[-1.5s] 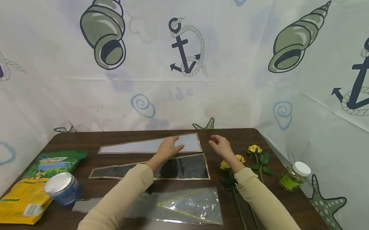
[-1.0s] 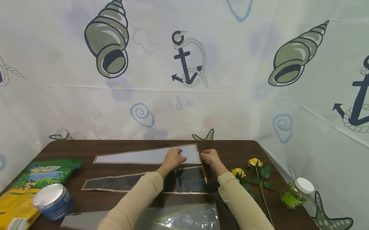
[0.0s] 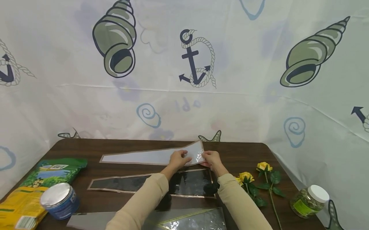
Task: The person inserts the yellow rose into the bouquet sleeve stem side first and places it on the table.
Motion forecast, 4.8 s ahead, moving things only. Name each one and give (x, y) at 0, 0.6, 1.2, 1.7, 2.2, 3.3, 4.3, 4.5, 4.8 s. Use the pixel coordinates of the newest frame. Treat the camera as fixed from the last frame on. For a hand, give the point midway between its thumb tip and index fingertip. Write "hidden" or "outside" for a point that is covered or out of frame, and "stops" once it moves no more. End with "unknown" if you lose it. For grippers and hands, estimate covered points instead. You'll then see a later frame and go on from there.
yellow rose: (247, 199) (247, 199) (247, 199) (247, 199) (247, 199) (250, 215) (245, 195) (244, 175) (241, 152)
left hand: (185, 155) (188, 153) (187, 152) (182, 148) (183, 147) (185, 149) stops
right hand: (197, 154) (194, 152) (197, 152) (196, 150) (219, 154) (238, 220) (230, 198) (230, 176) (231, 151)

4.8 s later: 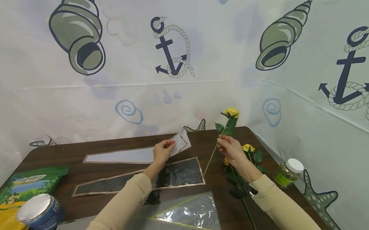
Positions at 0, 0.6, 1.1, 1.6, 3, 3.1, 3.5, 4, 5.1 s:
yellow rose: (220, 137) (224, 125) (206, 129) (196, 136) (184, 143) (183, 143) (184, 143) (177, 144) (170, 147)
left hand: (171, 143) (172, 144) (174, 143) (175, 142) (175, 142) (175, 142) (175, 141) (175, 140) (176, 137)
right hand: (215, 138) (219, 123) (202, 129) (191, 135) (192, 134) (197, 134) (202, 127) (194, 132) (192, 134)

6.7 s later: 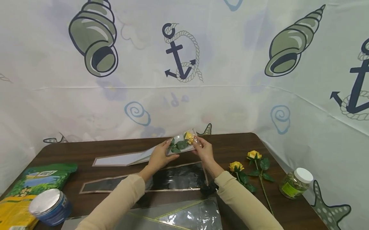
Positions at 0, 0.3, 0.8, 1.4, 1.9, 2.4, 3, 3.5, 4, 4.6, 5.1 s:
left hand: (170, 148) (166, 150) (165, 154) (165, 154) (181, 169) (184, 176) (188, 171) (188, 168) (186, 167) stops
right hand: (189, 140) (191, 144) (195, 150) (200, 151) (205, 170) (202, 175) (194, 171) (192, 169) (193, 166) (196, 167) (217, 167)

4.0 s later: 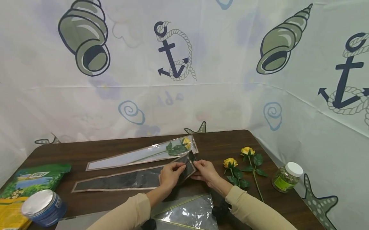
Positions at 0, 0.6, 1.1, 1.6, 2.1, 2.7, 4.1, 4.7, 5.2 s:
yellow rose: (238, 185) (238, 185) (238, 185) (238, 185) (235, 189) (227, 165) (202, 153) (198, 155) (196, 157)
right hand: (188, 164) (191, 164) (211, 164) (236, 195) (230, 194) (222, 163) (195, 153) (202, 146) (206, 147)

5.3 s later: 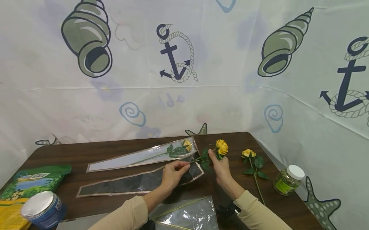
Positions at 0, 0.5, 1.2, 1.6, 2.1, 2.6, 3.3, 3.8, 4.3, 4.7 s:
yellow rose: (195, 160) (189, 163) (180, 167) (175, 170) (169, 171) (167, 176) (164, 178) (164, 177) stops
left hand: (185, 164) (186, 163) (185, 162) (186, 162) (186, 163) (184, 165) (169, 177) (168, 177) (176, 184) (186, 215)
right hand: (205, 151) (202, 150) (203, 151) (198, 155) (198, 159) (195, 170) (192, 172) (195, 175) (209, 186) (217, 205)

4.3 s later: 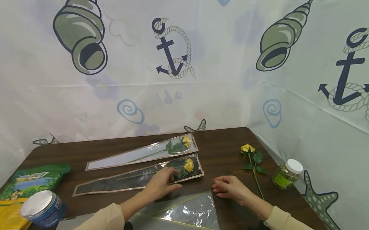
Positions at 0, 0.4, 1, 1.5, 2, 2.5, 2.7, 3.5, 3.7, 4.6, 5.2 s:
clear bouquet sleeve with yellow lines: (150, 215) (150, 215) (145, 214) (144, 214) (144, 215) (144, 211) (144, 211) (142, 213) (143, 212) (144, 211) (146, 212)
yellow rose: (254, 171) (254, 171) (254, 171) (254, 171) (254, 171) (254, 171) (254, 171) (243, 173) (236, 164) (224, 161) (208, 171)
left hand: (175, 181) (185, 210) (189, 202) (193, 199) (192, 198) (189, 192) (189, 193) (189, 194) (189, 193) (190, 190) (192, 185)
right hand: (208, 181) (216, 200) (200, 202) (197, 199) (199, 195) (203, 186) (226, 172) (236, 171) (229, 163) (217, 162) (200, 170)

